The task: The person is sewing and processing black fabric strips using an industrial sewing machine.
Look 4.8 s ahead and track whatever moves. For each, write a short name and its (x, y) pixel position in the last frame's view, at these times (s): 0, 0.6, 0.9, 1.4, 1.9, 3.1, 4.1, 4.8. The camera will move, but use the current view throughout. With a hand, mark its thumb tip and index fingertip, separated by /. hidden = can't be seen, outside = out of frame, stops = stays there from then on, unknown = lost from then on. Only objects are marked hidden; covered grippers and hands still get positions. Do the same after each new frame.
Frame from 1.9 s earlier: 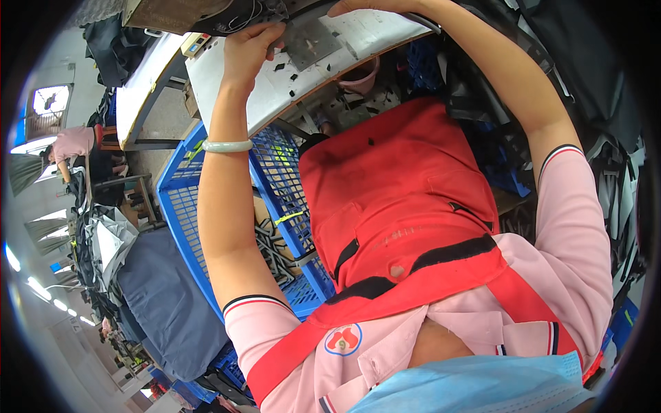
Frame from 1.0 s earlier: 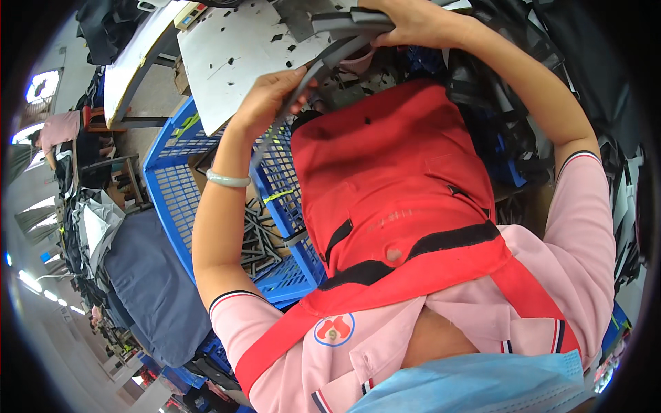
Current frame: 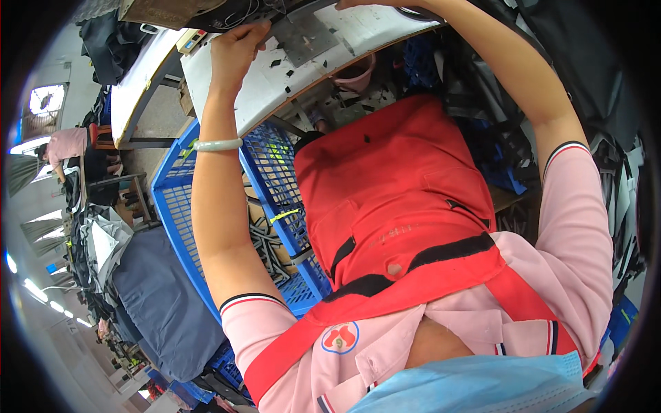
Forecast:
bunch of grey-black fabric strips: (310, 7) (345, 71) (338, 61) (325, 17) (417, 13) (363, 33) (429, 23) (518, 190)
left hand: (268, 25)/(269, 28) (322, 44)/(322, 49) (300, 90)/(307, 103) (282, 37)/(282, 41) (273, 24)/(277, 31) (292, 71)/(293, 73) (269, 28)/(273, 32) (239, 78)/(235, 78)
right hand: (344, 9)/outside (323, 118)/(311, 113) (371, 59)/(363, 34) (360, 16)/outside (348, 4)/outside (382, 36)/(375, 20) outside (506, 207)/(497, 189)

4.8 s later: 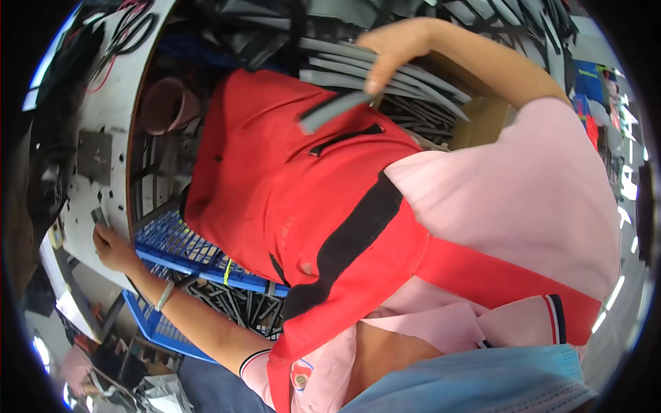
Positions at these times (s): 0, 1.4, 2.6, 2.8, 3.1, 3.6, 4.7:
grey-black fabric strips: (100, 218) (146, 253) (217, 221) (216, 220) (218, 217) (223, 221) (214, 207)
left hand: (98, 226)/(99, 226) (103, 192)/(110, 195) (224, 151)/(222, 148) (225, 151)/(225, 149) (228, 151)/(227, 148) (228, 156)/(227, 153) (209, 126)/(207, 121)
right hand: (371, 99)/(354, 88) (235, 118)/(234, 115) (233, 112)/(231, 109) (233, 112)/(232, 108) (235, 114)/(232, 111) (234, 126)/(233, 122) (233, 141)/(228, 143)

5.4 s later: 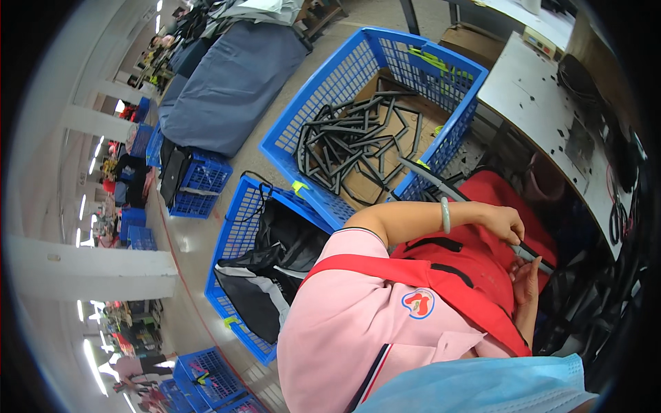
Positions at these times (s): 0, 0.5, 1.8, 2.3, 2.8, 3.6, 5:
grey-black fabric strips: (522, 251) (534, 253) (598, 155) (598, 147) (572, 180) (598, 169) (524, 341)
left hand: (515, 244)/(515, 243) (530, 245)/(527, 246) (590, 144)/(584, 140) (591, 133)/(587, 132) (589, 160)/(584, 154) (582, 151)/(575, 147) (543, 111)/(539, 113)
right hand: (534, 256)/(519, 249) (535, 261)/(543, 236) (599, 173)/(604, 168) (600, 163)/(605, 152) (551, 186)/(550, 174) (595, 187)/(609, 180) (521, 330)/(526, 316)

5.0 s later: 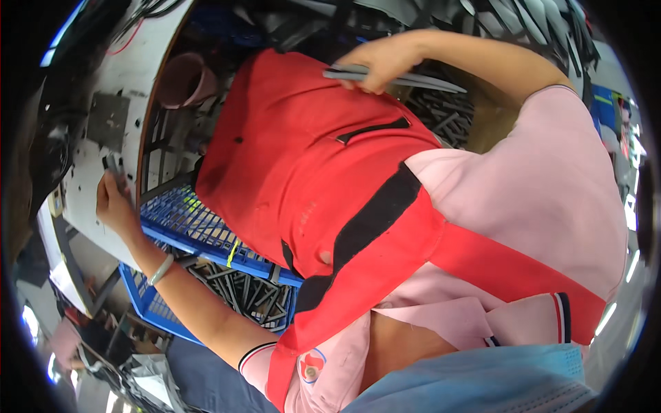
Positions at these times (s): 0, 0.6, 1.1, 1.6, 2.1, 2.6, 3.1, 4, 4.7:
black-handled scissors with pink cord: (153, 9) (153, 9) (157, 23) (142, 150) (144, 109) (145, 27) (136, 42) stops
grey-black fabric strips: (114, 170) (121, 155) (122, 156) (129, 161) (127, 156) (103, 243) (149, 160) (119, 123) (95, 98)
left hand: (109, 170)/(116, 167) (117, 160)/(120, 157) (114, 159)/(116, 153) (119, 156)/(122, 147) (115, 154)/(120, 145) (76, 131)/(73, 131) (122, 111)/(122, 108) (111, 157)/(120, 148) (87, 132)/(90, 127)
right hand: (372, 92)/(351, 86) outside (173, 16)/(171, 9) (182, 150)/(170, 112) (176, 93)/(172, 81) (165, 14)/(161, 7) (171, 109)/(159, 114) (140, 91)/(123, 89) (114, 76)/(105, 69)

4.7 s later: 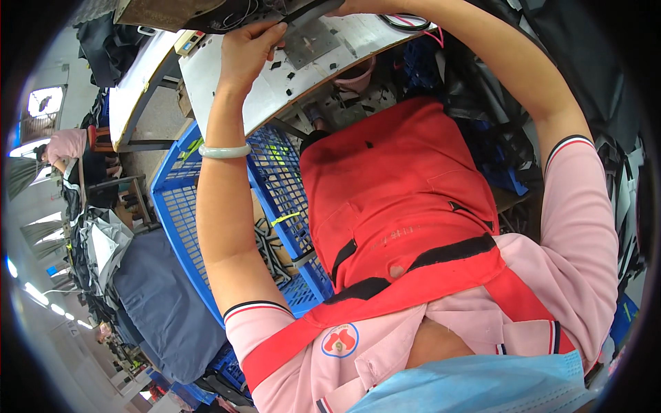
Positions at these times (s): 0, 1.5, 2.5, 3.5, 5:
grey-black fabric strips: (310, 12) (317, 15) hidden (325, 31) (518, 211)
left hand: (283, 27)/(283, 26) (291, 32)/(288, 32) (265, 22)/(270, 26) (291, 52)/(288, 52) (252, 73)/(256, 78)
right hand: (339, 14)/(332, 1) (340, 29)/outside (334, 6)/outside (362, 37)/(357, 10) (503, 210)/(502, 194)

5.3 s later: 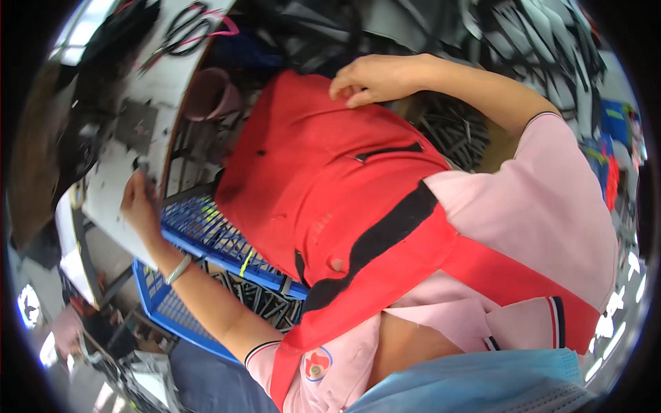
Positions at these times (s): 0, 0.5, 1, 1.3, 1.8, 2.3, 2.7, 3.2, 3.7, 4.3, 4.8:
black-handled scissors with pink cord: (180, 35) (168, 45) (178, 165) (177, 167) (161, 52) (146, 61) (147, 71) (147, 71) (147, 71) hidden hidden
grey-black fabric strips: (143, 170) (143, 167) (147, 177) (156, 174) (118, 164) (107, 138) (191, 116) (155, 135) (119, 118) (107, 132) (97, 131)
left hand: (135, 177)/(141, 178) (141, 170)/(142, 168) (140, 181)/(141, 173) (148, 175)/(149, 166) (117, 170)/(117, 165) (108, 143)/(111, 141) (159, 118)/(163, 113) (143, 169)/(146, 167) (109, 156)/(112, 155) (99, 160)/(105, 157) (91, 162)/(96, 160)
right hand: (351, 105)/(337, 96) (189, 28)/(190, 24) (209, 172)/(205, 139) (208, 168)/(206, 138) (188, 42)/(181, 30) (175, 50)/(163, 43) (207, 167)/(205, 166) (173, 100)/(159, 93) (137, 97)/(130, 86) (126, 103)/(120, 89) (123, 98)/(117, 83)

